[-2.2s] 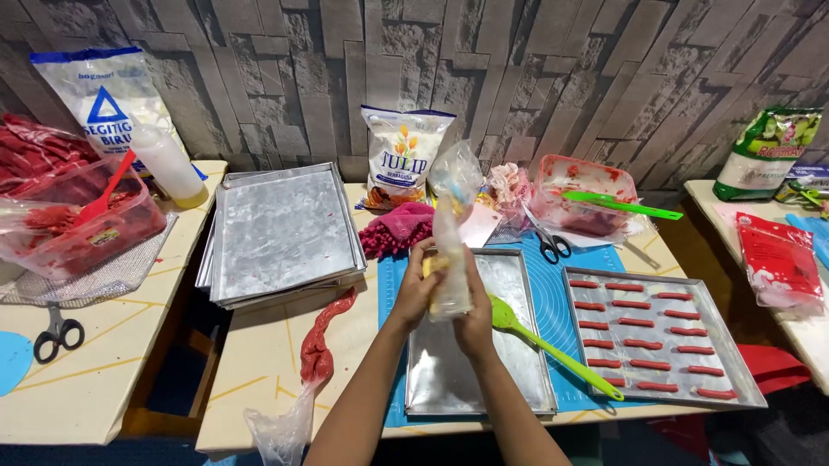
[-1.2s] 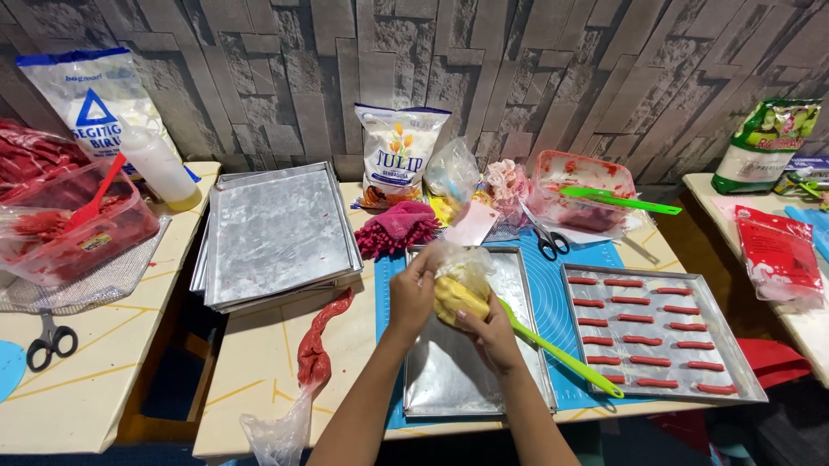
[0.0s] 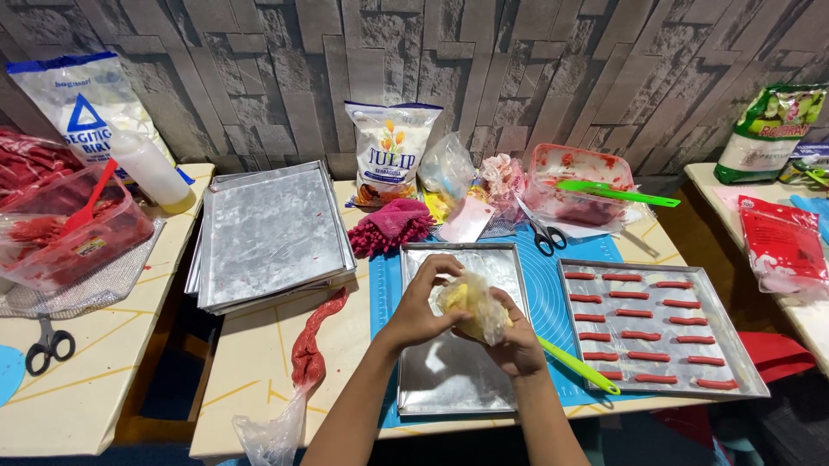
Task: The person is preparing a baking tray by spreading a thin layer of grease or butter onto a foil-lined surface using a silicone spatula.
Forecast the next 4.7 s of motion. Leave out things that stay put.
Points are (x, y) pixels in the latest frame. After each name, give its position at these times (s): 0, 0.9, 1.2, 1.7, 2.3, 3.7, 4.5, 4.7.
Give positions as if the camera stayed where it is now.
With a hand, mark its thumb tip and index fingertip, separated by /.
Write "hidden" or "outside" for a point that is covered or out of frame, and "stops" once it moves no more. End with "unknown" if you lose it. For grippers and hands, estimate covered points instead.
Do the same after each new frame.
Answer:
plastic bag of yellow butter: (470, 308) (649, 250) (643, 221) (638, 232) stops
lime green silicone spatula: (554, 351) (554, 351) (554, 351) (554, 351) (524, 316) (491, 380) (480, 351) (469, 355)
left hand: (474, 317)/(461, 273) (446, 289)/(458, 262) (440, 278)/(450, 259) (421, 261)/(417, 280) (404, 280)/(411, 247) (400, 282)/(408, 241) (411, 282)/(404, 244) (407, 279)/(400, 245)
right hand: (488, 337)/(493, 289) (641, 269)/(664, 243) (637, 249)/(651, 217) (595, 297)/(597, 296) (578, 366)/(558, 330) (574, 414)/(523, 385) (571, 384)/(525, 352) (547, 367)/(503, 361)

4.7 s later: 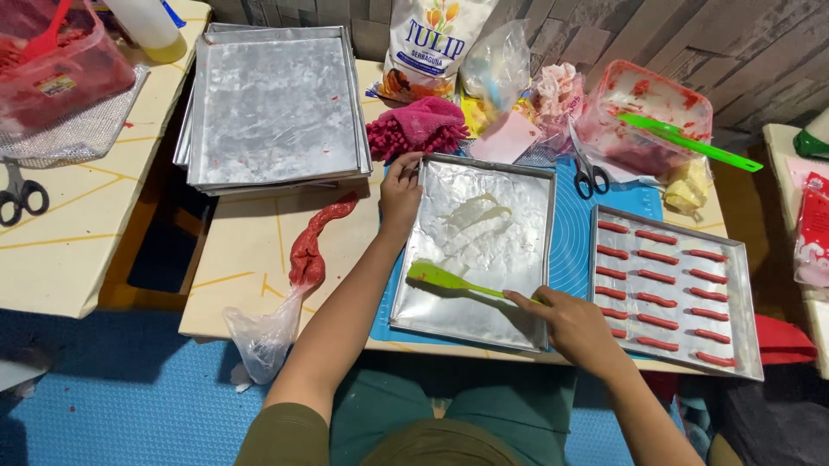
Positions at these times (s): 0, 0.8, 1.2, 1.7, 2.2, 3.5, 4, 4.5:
lime green silicone spatula: (478, 289) (496, 258) (483, 280) (505, 221) (494, 250) (519, 229) (532, 234) (542, 232)
left hand: (420, 192)/(420, 152) (423, 192)/(419, 153) (422, 185)/(420, 155) (420, 188)/(419, 152) (420, 194)/(417, 152) (422, 180)/(418, 169) stops
right hand: (551, 311)/(506, 297) (574, 290)/(532, 265) (557, 292)/(512, 279) (574, 258)/(535, 233) (562, 270)/(521, 253) (575, 281)/(543, 245) (567, 301)/(545, 260) (576, 299)/(555, 259)

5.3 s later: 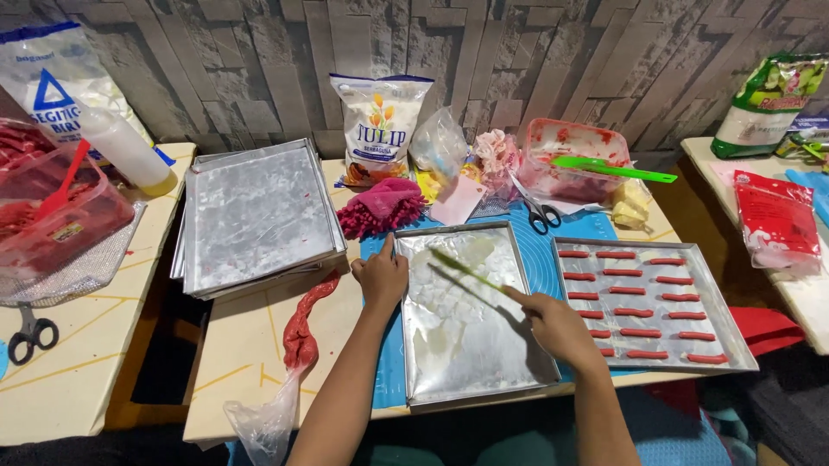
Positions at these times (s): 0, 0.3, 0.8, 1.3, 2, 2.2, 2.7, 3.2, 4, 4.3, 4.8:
lime green silicone spatula: (482, 280) (486, 313) (487, 320) (526, 291) (501, 275) (480, 281) (495, 277) (493, 280) (516, 274) (494, 295) (506, 292)
shiny metal baking tray: (471, 311) (469, 310) (467, 308) (478, 324) (465, 301) (465, 299) (463, 283) stops
left hand: (396, 258)/(388, 235) (397, 254)/(391, 232) (396, 253)/(386, 232) (396, 248)/(385, 255) (380, 269)/(380, 262) (377, 276)/(379, 261) (383, 268)/(378, 259) (385, 262)/(384, 253) (385, 261)/(381, 245) stops
right hand: (536, 318)/(506, 291) (551, 349)/(515, 323) (549, 358)/(512, 330) (568, 345)/(551, 310) (538, 310)/(520, 288) (521, 308)/(499, 289) (525, 326)/(506, 290) (523, 319)/(507, 294) (557, 318)/(541, 287) (535, 337)/(515, 305) (547, 338)/(529, 302)

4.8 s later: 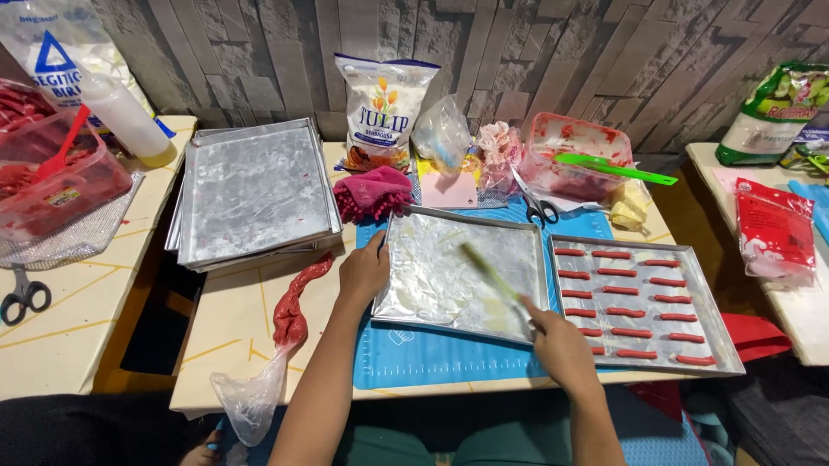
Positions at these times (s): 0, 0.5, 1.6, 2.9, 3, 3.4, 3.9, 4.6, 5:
lime green silicone spatula: (500, 283) (498, 296) (497, 297) (513, 301) (489, 315) stops
right hand: (537, 330)/(522, 294) (548, 354)/(523, 315) (536, 345)/(515, 306) (535, 350)/(534, 317) (525, 344)/(537, 313) (576, 414)/(574, 432) (561, 385)/(564, 392) (572, 440)/(573, 459) (586, 445)/(585, 424)

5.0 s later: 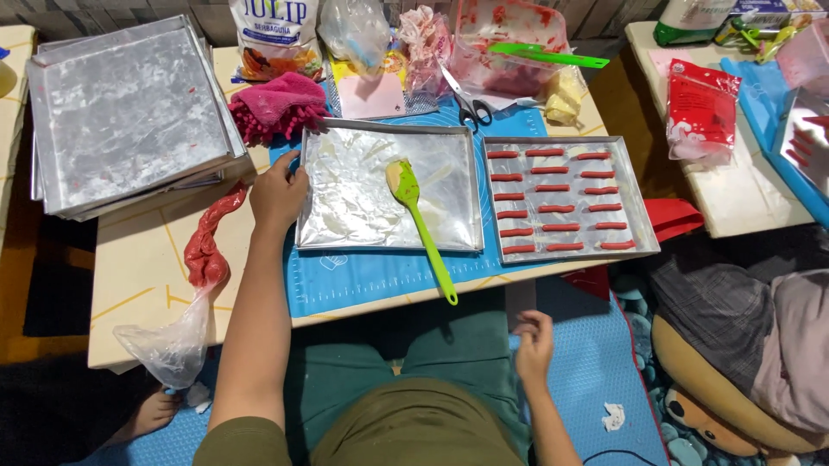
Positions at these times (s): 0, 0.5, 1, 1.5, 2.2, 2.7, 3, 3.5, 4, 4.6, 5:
lime green silicone spatula: (422, 227) (422, 227) (422, 227) (422, 227) (422, 227) (422, 227) (416, 229) (447, 205) (472, 217) (470, 212) (441, 231)
shiny metal baking tray: (390, 185) (389, 185) (390, 186) (389, 186) (389, 185) (388, 185) (389, 185) (386, 193) (388, 204) stops
left hand: (299, 169)/(297, 151) (301, 172)/(298, 156) (302, 172)/(298, 156) (307, 175)/(300, 160) (307, 173)/(298, 160) (307, 173)/(298, 159) (308, 174)/(299, 159) (299, 176)/(294, 150) (308, 160)/(293, 145) (293, 168)/(288, 137) (289, 170)/(286, 135)
right hand: (526, 334)/(525, 316) (477, 295)/(434, 308) (469, 288)/(425, 312) (462, 285)/(426, 310) (460, 284)/(426, 311) (459, 283)/(425, 307) (458, 280)/(443, 274) (467, 266)/(467, 233) (508, 282)/(499, 241) (507, 279)/(500, 241) (490, 297)/(478, 258)

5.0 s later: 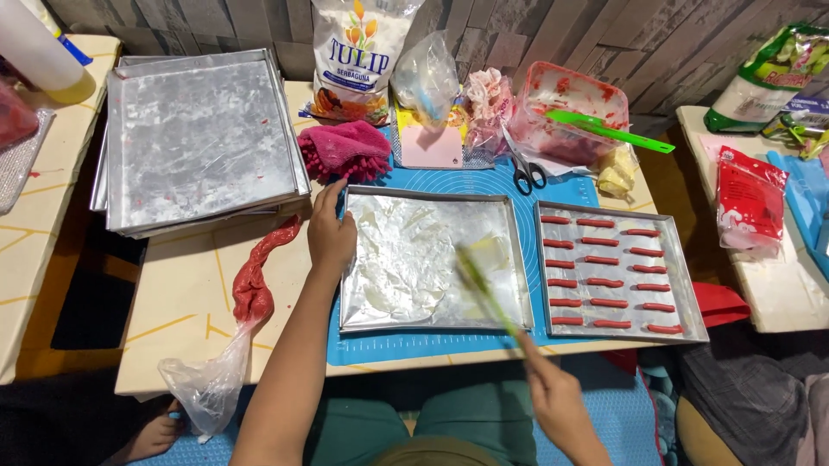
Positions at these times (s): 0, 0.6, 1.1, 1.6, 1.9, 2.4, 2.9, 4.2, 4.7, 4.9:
lime green silicone spatula: (494, 302) (517, 278) (479, 267) (475, 263) (484, 259) (469, 282) (488, 279) (467, 263) (479, 267) (510, 256)
right hand: (532, 374)/(523, 331) (542, 339)/(534, 299) (513, 335)/(498, 290) (508, 326)/(493, 285) (528, 322)/(508, 282) (521, 337)/(497, 299) (538, 342)/(519, 300) (516, 321)/(494, 283) (519, 325)/(501, 285) (548, 315)/(533, 277)

